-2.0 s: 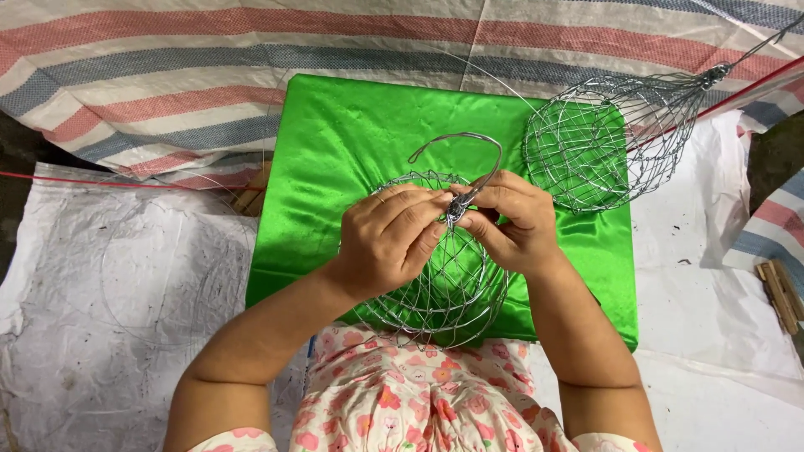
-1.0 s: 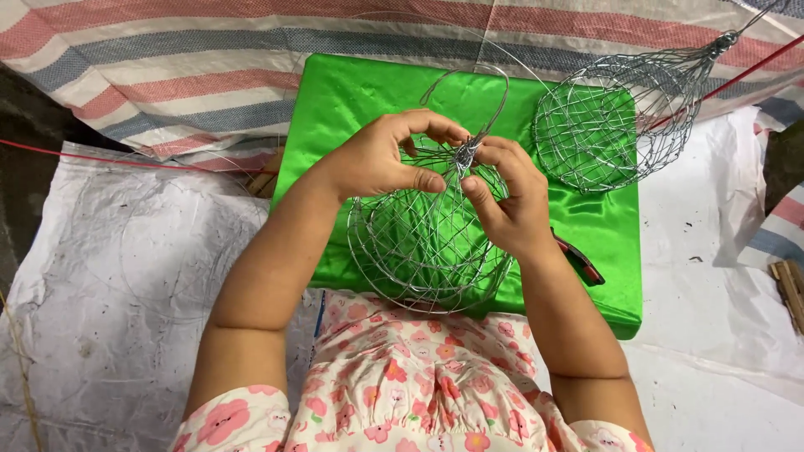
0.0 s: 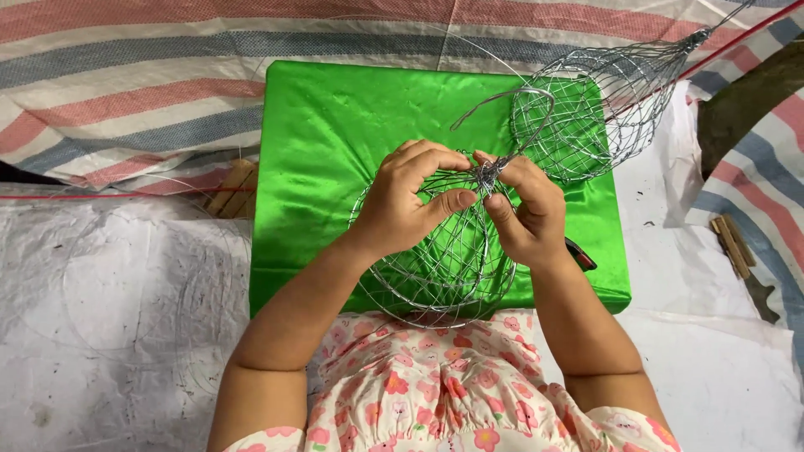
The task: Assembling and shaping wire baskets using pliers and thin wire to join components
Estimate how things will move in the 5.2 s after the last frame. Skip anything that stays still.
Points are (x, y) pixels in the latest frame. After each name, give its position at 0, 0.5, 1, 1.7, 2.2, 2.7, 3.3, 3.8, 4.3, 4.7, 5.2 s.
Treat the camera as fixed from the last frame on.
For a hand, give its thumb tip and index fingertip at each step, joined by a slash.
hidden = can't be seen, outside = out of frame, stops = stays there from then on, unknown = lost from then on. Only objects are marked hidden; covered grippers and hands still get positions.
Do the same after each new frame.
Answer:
wire basket with hook: (440, 232) (448, 231) (445, 234) (441, 238) (448, 226) (452, 218) (452, 211) (449, 198) (455, 203) (461, 202) (471, 208)
left hand: (473, 195)/(468, 169) (410, 216)/(418, 168) (451, 255)/(456, 241) (441, 250)/(450, 248) (461, 214)/(486, 201) (459, 207)/(490, 187) (462, 200)/(496, 189) (470, 209)/(462, 193) (465, 217)/(460, 198) (517, 382)/(486, 374) outside
right hand: (486, 193)/(485, 170) (500, 211)/(513, 173) (509, 208)/(512, 174) (505, 218)/(510, 188) (510, 203)/(513, 172) (506, 194)/(510, 164) (510, 190)/(514, 162) (499, 184)/(502, 150) (501, 189)/(507, 152) (525, 176)/(535, 144) (558, 166)/(558, 126)

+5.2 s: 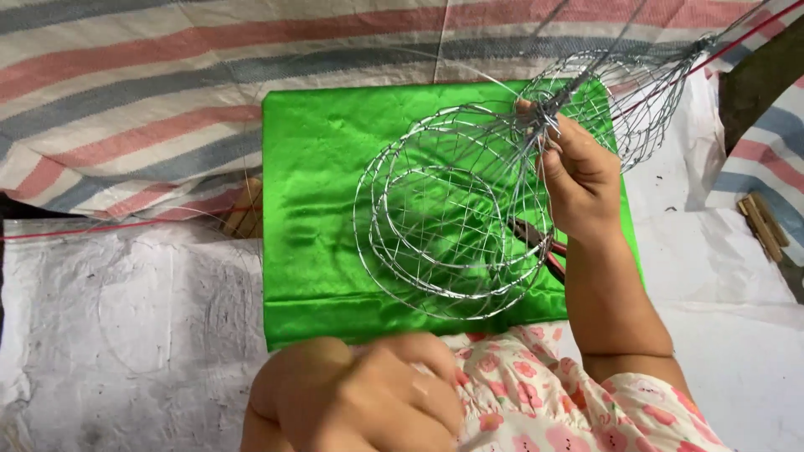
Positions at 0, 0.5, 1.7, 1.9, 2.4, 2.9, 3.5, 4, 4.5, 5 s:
wire basket with hook: (462, 201) (489, 196) (449, 158) (428, 144) (419, 101) (387, 156) (389, 159) (399, 162) (400, 170) (411, 168)
left hand: outside (455, 231)/(432, 157) (365, 191)/(372, 175) (356, 187)/(356, 159) (338, 183)/(347, 157) (301, 194)/(316, 181) (280, 153)/(298, 129) (300, 162)/(311, 140) (288, 158)/(314, 150) (303, 164)/(325, 153)
right hand: (541, 152)/(537, 114) (566, 135)/(564, 99) (540, 116)/(543, 62) (552, 138)/(545, 71) (537, 81)/(493, 70) (446, 169)/(455, 135) (491, 136)/(474, 119) (489, 137)/(467, 130) (493, 145)/(470, 139) (498, 141)/(476, 138)

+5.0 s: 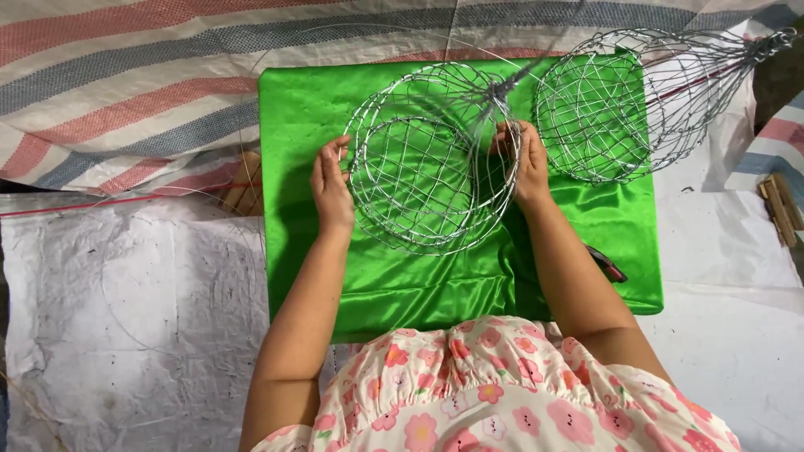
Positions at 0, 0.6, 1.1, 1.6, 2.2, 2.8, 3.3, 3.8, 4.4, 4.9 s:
wire basket with hook: (435, 156) (437, 154) (432, 161) (366, 165) (394, 105) (387, 148) (394, 157) (400, 161) (392, 173) (401, 171)
long thin wire strand: (471, 45) (471, 45) (471, 45) (471, 45) (471, 45) (471, 45) (471, 45) (471, 45) (485, 20) (404, 105)
left hand: (326, 150)/(348, 139) (333, 159)/(353, 147) (320, 153)/(342, 136) (282, 184)/(318, 153) (316, 192)/(379, 166) (369, 238)/(372, 206) (405, 236)/(375, 199) (370, 237)/(368, 207) (367, 243)/(374, 213) (364, 233)/(378, 212)
right hand: (525, 130)/(501, 126) (517, 94)/(496, 104) (508, 101)/(494, 103) (466, 157)/(466, 118) (472, 159)/(475, 111) (435, 213)/(434, 182) (439, 215)/(440, 184) (498, 156)/(517, 128) (516, 38)/(507, 35) unknown

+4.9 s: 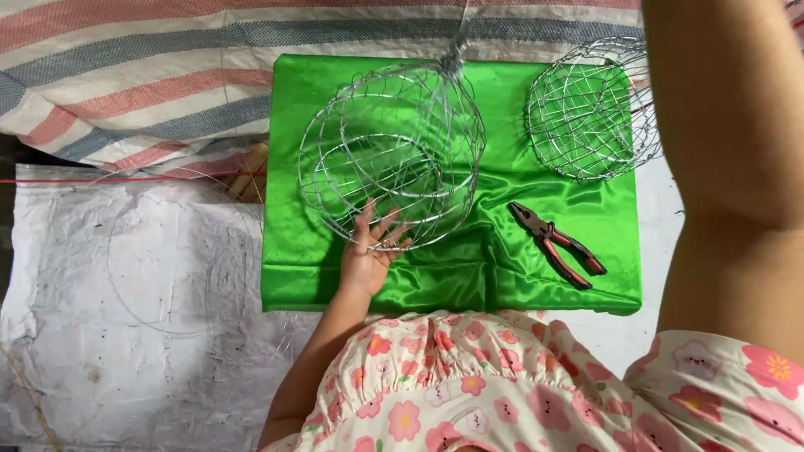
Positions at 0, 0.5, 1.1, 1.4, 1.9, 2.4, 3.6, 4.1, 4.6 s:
wire basket with hook: (392, 151) (401, 130) (407, 132) (422, 139) stops
long thin wire strand: (412, 60) (226, 188) (402, 148) (409, 170) (420, 175) (438, 164) (433, 140) (433, 145) (510, 112)
left hand: (354, 216)/(370, 199) (384, 196)/(414, 190) (419, 205)/(435, 217) (420, 230)/(425, 239) (374, 88)/(382, 63) (464, 7)/(454, 18) (333, 81)/(328, 77) unknown

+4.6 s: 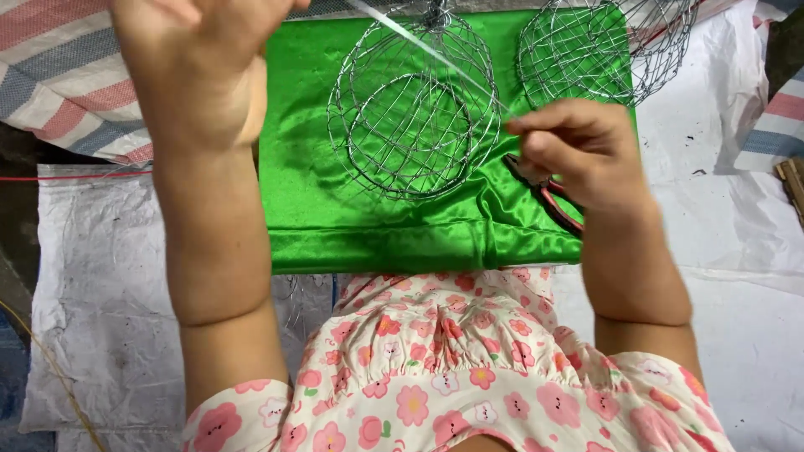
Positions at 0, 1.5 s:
long thin wire strand: (421, 44) (501, 204)
red and black pliers: (545, 192) (566, 275)
left hand: (295, 8)/outside (510, 205)/(495, 205)
right hand: (536, 144)/(528, 128) (549, 293)/(539, 286)

